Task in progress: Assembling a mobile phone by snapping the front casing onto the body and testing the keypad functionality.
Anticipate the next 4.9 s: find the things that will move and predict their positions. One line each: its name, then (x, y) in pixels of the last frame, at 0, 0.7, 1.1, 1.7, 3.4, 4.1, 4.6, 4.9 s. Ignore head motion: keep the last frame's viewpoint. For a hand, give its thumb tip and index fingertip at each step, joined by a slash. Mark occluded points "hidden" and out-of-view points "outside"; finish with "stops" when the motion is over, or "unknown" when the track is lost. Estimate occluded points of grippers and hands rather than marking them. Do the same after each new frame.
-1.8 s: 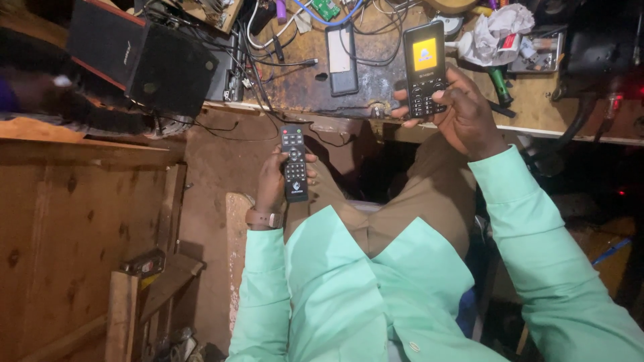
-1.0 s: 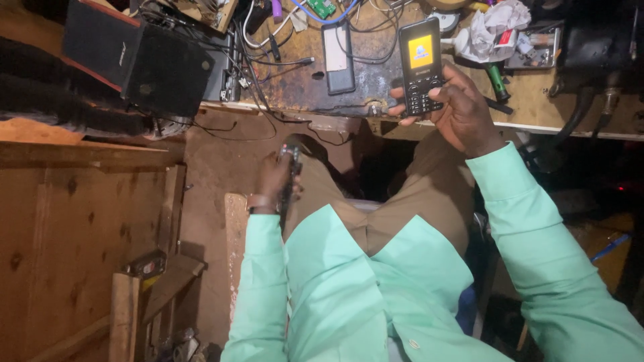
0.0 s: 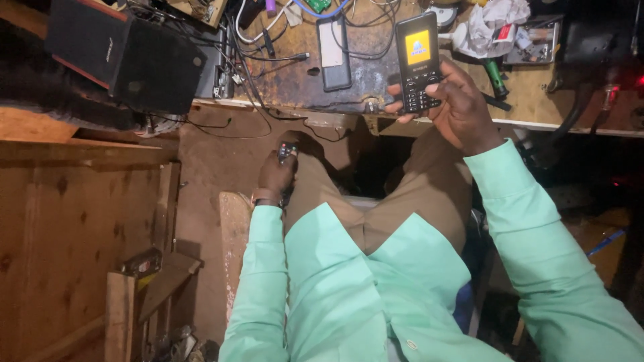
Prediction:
black remote control: (288, 166) (288, 166) (289, 168) (292, 166) hidden hidden (365, 337) (333, 179)
left hand: (294, 153)/(285, 160) (292, 151)/(285, 158) (277, 154)/(290, 168) (284, 150)/(288, 161) unknown

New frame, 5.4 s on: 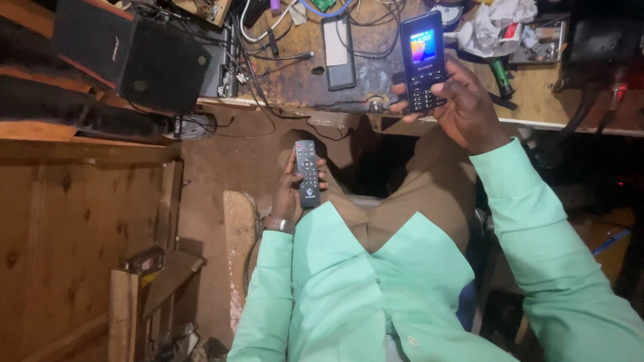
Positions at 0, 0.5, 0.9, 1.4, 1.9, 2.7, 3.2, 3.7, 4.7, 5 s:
left hand: (303, 174)/(298, 145) (309, 165)/(309, 154) (310, 167)/(310, 156) (310, 166)/(309, 154) (311, 167)/(311, 154) (311, 167)/(311, 156) (309, 168)/(310, 154) (310, 167)/(309, 153) (308, 161)/(306, 151) (307, 161)/(307, 152)

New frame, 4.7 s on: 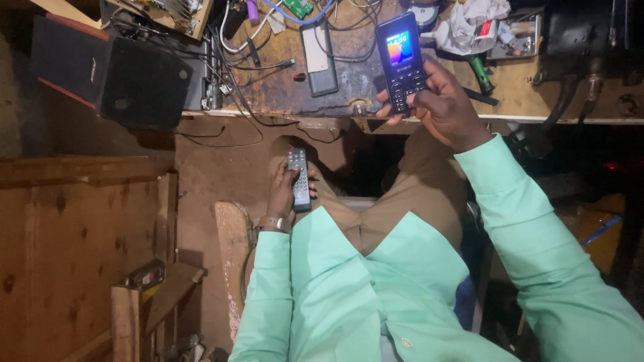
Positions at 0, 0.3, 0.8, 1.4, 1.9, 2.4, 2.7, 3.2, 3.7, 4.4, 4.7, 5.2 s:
black remote control: (299, 180) (299, 180) (299, 180) (299, 180) (299, 179) (299, 180) (298, 178) (258, 85) (265, 61) (271, 52) stops
left hand: (297, 167)/(295, 156) (297, 167)/(296, 158) (297, 167)/(295, 157) (297, 166)/(294, 156) (295, 166)/(296, 158) (297, 166)/(295, 158) (296, 166)/(295, 158) (278, 95)/(238, 59) (280, 66)/(237, 29) (260, 224)/(212, 219) stops

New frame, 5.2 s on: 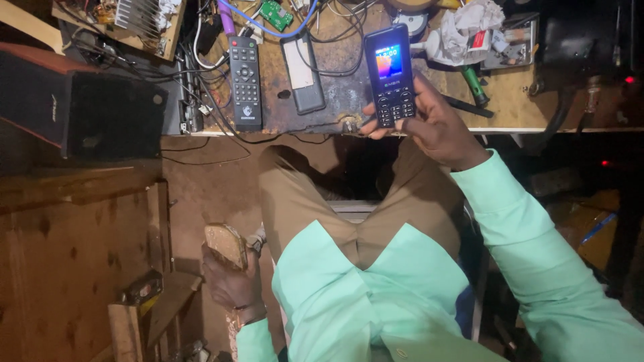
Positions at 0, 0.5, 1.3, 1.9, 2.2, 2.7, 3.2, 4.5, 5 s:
right hand: (387, 119)/(381, 74) (399, 107)/(374, 81) (402, 107)/(374, 82) (400, 108)/(372, 80) (400, 106)/(370, 81) (401, 106)/(371, 82) (397, 112)/(371, 84) (398, 110)/(372, 82) (393, 112)/(369, 81)

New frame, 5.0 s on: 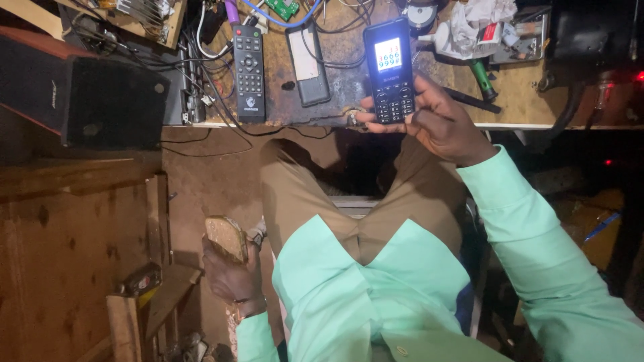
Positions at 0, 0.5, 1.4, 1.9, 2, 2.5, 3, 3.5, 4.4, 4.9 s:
right hand: (399, 106)/(375, 74) (402, 112)/(377, 78) (398, 109)/(380, 78) (399, 111)/(383, 75) (399, 109)/(384, 76) (399, 113)/(384, 76) (400, 114)/(382, 77) (399, 109)/(384, 71) (398, 115)/(384, 71) (395, 120)/(384, 72)

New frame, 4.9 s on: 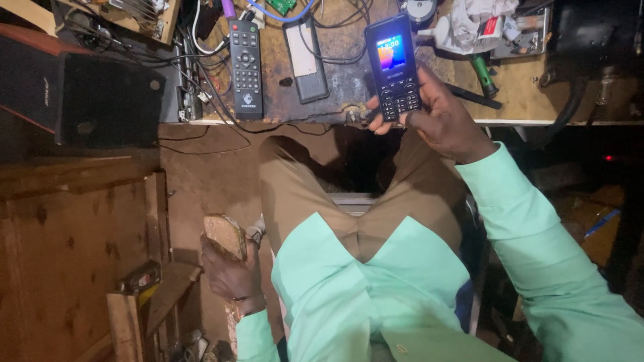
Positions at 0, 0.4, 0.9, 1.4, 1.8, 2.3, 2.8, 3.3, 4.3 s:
right hand: (394, 115)/(383, 66) (395, 115)/(381, 69) (396, 115)/(383, 72) (397, 108)/(391, 62) stops

